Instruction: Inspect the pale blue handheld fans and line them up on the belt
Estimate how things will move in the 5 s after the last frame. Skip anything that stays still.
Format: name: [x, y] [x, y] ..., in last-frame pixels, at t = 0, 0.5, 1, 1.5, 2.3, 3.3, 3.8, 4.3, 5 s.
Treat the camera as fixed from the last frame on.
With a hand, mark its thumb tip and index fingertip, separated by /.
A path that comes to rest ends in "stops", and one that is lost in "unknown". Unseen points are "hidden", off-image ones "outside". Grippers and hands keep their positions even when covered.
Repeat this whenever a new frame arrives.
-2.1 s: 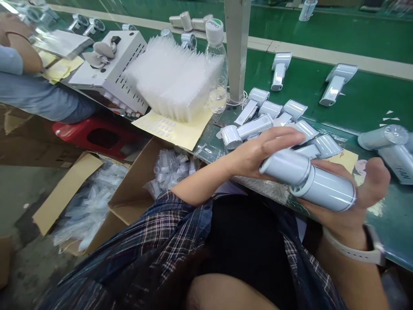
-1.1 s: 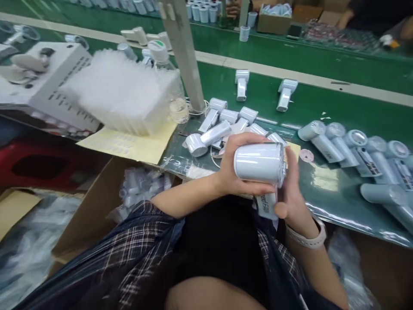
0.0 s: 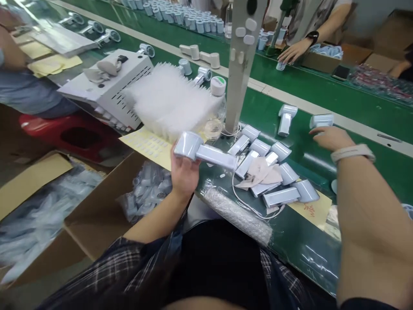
pale blue handheld fan: [201, 152] [264, 200] [242, 183] [225, 184] [212, 180] [215, 179] [217, 189] [252, 203] [264, 211]
pale blue handheld fan: [307, 158] [286, 183] [260, 167] [255, 165] [245, 160] [250, 161] [250, 168] [327, 220] [307, 207]
thin white charging cable: [248, 207] [251, 214] [254, 221] [246, 216] [242, 209] [248, 212] [251, 216] hidden hidden
left hand: [190, 157]/[187, 142] [248, 184]/[274, 188] [222, 170]/[253, 176] [210, 167]/[241, 181] [199, 172]/[236, 179] [192, 160]/[231, 183] [199, 180]/[236, 186] [255, 198]/[259, 188] [267, 238]/[265, 200]

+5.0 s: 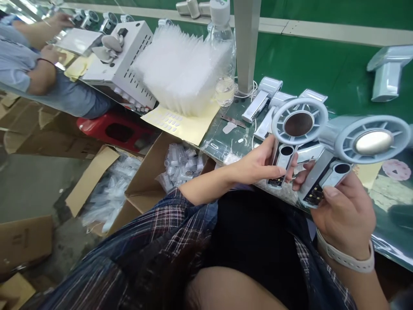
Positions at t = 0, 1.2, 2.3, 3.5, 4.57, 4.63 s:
pale blue handheld fan: [294, 133] [282, 137] [292, 140] [368, 119] [390, 135] [391, 133]
pale blue handheld fan: [352, 151] [327, 156] [335, 156] outside hidden hidden
left hand: [296, 184]/[291, 151] [285, 164]/[277, 147] [289, 149]/[277, 142] [342, 151]/[332, 135] [346, 168]/[353, 121] unknown
right hand: [318, 181]/[315, 166] [314, 172]/[312, 165] [344, 164]/[311, 158] outside unknown

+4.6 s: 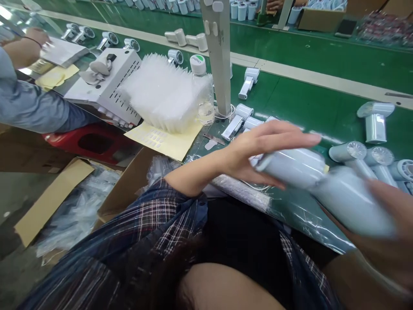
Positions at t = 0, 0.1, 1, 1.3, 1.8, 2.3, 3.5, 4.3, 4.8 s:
pale blue handheld fan: [292, 168] [296, 165] [325, 145] [330, 142] [316, 153] stops
pale blue handheld fan: hidden hidden [302, 160] [302, 160] [305, 161] [283, 130] [233, 126] [216, 127] [193, 119]
pale blue handheld fan: [376, 120] [376, 120] [376, 120] [376, 120] [402, 114] hidden [224, 123] [219, 116] [209, 111]
thin white charging cable: hidden hidden [264, 185] [264, 185] [264, 185] [264, 185] [250, 177] [257, 171] [244, 185]

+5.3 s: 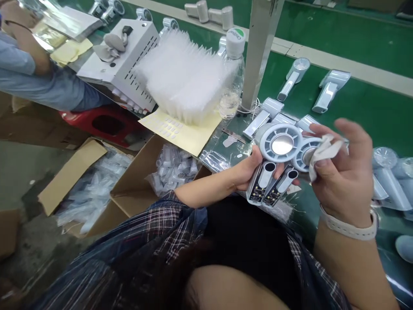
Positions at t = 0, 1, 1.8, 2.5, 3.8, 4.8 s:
pale blue handheld fan: [274, 154] [313, 185] [321, 152] [304, 154] [316, 161] [313, 157]
pale blue handheld fan: [301, 164] [350, 146] [361, 167] [357, 175] [357, 182] [367, 186]
off-white wiping cloth: [324, 153] hidden hidden hidden [297, 140] [297, 140]
left hand: [251, 148]/[274, 179] [294, 182]/[289, 169] [316, 201]/[311, 163] [311, 182]/[300, 160] [309, 163]/[295, 160] [314, 175]/[312, 158]
right hand: [313, 159]/[326, 128] [293, 192]/[304, 170] [325, 190]/[325, 176] [332, 189]/[323, 180] [359, 193]/[327, 180] [385, 199]/[351, 181]

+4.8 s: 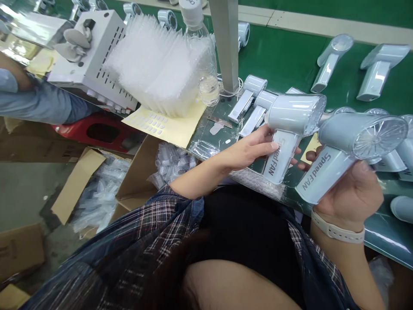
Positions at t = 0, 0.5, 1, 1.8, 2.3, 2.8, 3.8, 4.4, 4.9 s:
pale blue handheld fan: [290, 127] [295, 132] [304, 131] [287, 150] [239, 93] [342, 167] [368, 188] stops
pale blue handheld fan: [347, 148] [343, 145] [354, 149] hidden hidden outside hidden hidden hidden
pale blue handheld fan: [332, 60] [332, 60] [332, 60] [332, 60] [332, 60] [332, 60] [332, 60] [299, 98] [247, 100]
pale blue handheld fan: [379, 70] [379, 70] [379, 70] [379, 70] [379, 70] [379, 70] hidden [326, 100] [277, 96]
thin white charging cable: hidden hidden hidden hidden [237, 148] [237, 148] [237, 148] [252, 163] [263, 175]
left hand: [289, 144]/[294, 130] [291, 145]/[278, 139] [293, 163]/[282, 140] [284, 184]/[299, 138] [225, 87]/[230, 49] [347, 207]/[366, 143] [332, 151]/[325, 143] [297, 103]/[305, 102] [239, 102]/[271, 114]
right hand: [362, 157]/[334, 147] [360, 151]/[346, 142] [335, 158]/[341, 145] unknown

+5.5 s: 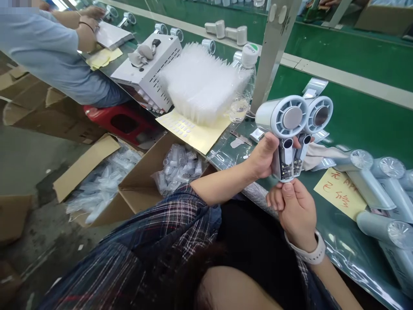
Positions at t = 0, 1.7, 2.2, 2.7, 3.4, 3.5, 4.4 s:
pale blue handheld fan: [284, 129] [282, 135] [287, 141] [293, 147] [295, 144] [295, 144] hidden
pale blue handheld fan: [314, 126] [309, 134] hidden hidden hidden hidden hidden
thin white charging cable: [284, 183] [281, 191] [278, 191] hidden hidden hidden [276, 194]
left hand: [267, 127]/[295, 148] [258, 136]/[285, 159] unknown
right hand: [285, 180]/[278, 192] [279, 187]/[272, 200] [275, 188]/[269, 199] [282, 175]/[295, 179] [282, 175]/[295, 186] [283, 172]/[293, 183] [285, 165]/[301, 167]

